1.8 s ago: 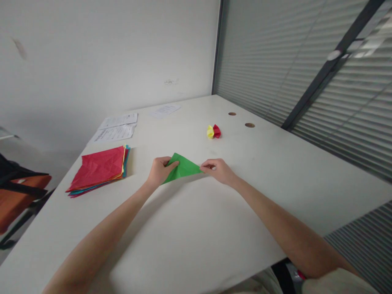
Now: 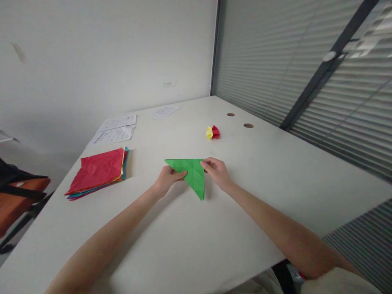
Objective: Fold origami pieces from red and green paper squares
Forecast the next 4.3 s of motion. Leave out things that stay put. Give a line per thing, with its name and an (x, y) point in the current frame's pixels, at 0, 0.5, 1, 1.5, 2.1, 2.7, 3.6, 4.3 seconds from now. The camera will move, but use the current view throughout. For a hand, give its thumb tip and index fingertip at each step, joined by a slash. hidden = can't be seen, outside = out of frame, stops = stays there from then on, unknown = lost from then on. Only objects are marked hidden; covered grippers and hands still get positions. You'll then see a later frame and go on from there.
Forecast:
green origami paper: (192, 172) (199, 162) (185, 163) (186, 165) (187, 167) (190, 171) (189, 170) (191, 174)
left hand: (189, 173)/(189, 169) (183, 164)/(182, 170) (188, 171)/(187, 167) (184, 169)/(176, 157) (184, 173)/(180, 164) (178, 176)/(187, 173) (190, 184)/(189, 179) (189, 182)/(193, 179)
right hand: (199, 162)/(202, 167) (208, 154)/(207, 163) (193, 179)/(188, 168) (204, 163)/(200, 161) (201, 173)/(195, 172) (198, 174)/(194, 175) (196, 180)/(193, 177) (196, 178)/(191, 179)

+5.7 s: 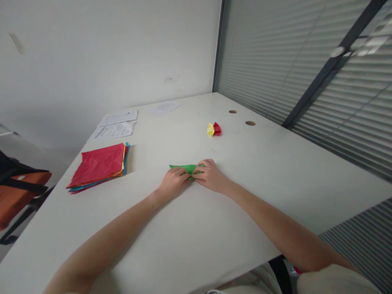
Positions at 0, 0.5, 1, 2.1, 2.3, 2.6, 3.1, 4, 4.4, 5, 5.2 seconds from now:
left hand: (189, 179)/(188, 180) (188, 178)/(192, 174) (188, 178)/(193, 174) (196, 185)/(197, 184) (196, 185)/(195, 185) (195, 184)/(193, 187) (195, 184)/(192, 187) (194, 185)/(192, 190) (194, 183)/(199, 176) (195, 182)/(198, 184) (195, 183)/(197, 184)
right hand: (194, 179)/(192, 180) (196, 177)/(193, 175) (196, 177)/(193, 174) (198, 166)/(199, 171) (197, 166)/(199, 169) stops

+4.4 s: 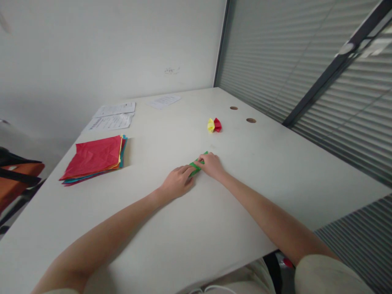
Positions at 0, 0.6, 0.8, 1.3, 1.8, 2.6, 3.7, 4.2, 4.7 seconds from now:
left hand: (192, 178)/(198, 172) (193, 178)/(196, 180) (193, 179)/(195, 180) (193, 179)/(195, 180) (193, 179)/(195, 180) (201, 191)/(197, 180) stops

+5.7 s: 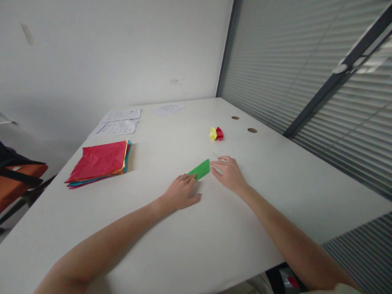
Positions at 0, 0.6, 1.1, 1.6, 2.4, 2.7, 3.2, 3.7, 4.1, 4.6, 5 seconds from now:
green origami paper: (200, 171) (200, 172) (198, 172) (192, 166) (190, 172) (191, 176) (189, 177) (194, 181) (193, 179) (190, 181) (189, 162)
left hand: (200, 196)/(198, 185) (195, 190)/(194, 188) (191, 184)/(192, 185) (192, 172)/(185, 157) (185, 173)/(188, 160) (189, 179)/(191, 163) (190, 171)/(189, 171) (193, 176)/(194, 171) (194, 179)/(193, 169) (187, 168)/(192, 171) (189, 169)/(187, 158)
right hand: (211, 169)/(208, 167) (214, 166)/(211, 168) (201, 177)/(201, 166) (196, 171)/(197, 169) (194, 175)/(190, 172) (195, 175)/(189, 168) (198, 175)/(194, 160) (198, 176)/(194, 171) (199, 173)/(198, 173) (203, 170)/(201, 168) (196, 174)/(199, 179)

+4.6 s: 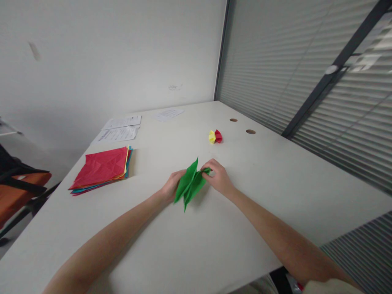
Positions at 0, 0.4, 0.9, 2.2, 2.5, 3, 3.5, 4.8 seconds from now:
green origami paper: (191, 184) (189, 165) (189, 170) (191, 170) (192, 171) (194, 171) (192, 171) (190, 168)
left hand: (188, 171)/(192, 174) (189, 172)/(187, 161) (191, 181)/(189, 167) (187, 181)/(188, 174) (185, 182)/(189, 179) (190, 183)/(193, 181) (189, 184)/(190, 184) (194, 174)/(193, 171)
right hand: (204, 173)/(201, 171) (196, 177)/(200, 181) (198, 178)/(193, 168) (193, 180)/(194, 181) (196, 178)/(195, 177) (197, 179)/(197, 180) (196, 182)/(195, 180) (196, 178)/(190, 176)

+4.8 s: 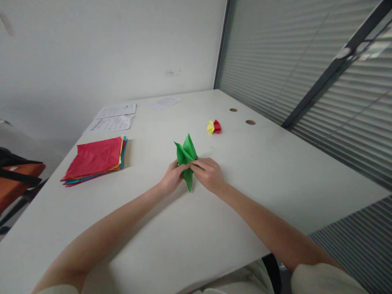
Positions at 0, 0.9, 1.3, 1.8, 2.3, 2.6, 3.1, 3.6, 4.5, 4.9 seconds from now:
right hand: (193, 169)/(186, 167) (195, 166)/(192, 166) (197, 166)/(194, 161) (194, 164)/(196, 164) (194, 164)/(197, 164) (195, 162)/(197, 168) (193, 164)/(195, 167) (198, 167)/(197, 162) (192, 165)/(195, 166) (193, 163)/(197, 154)

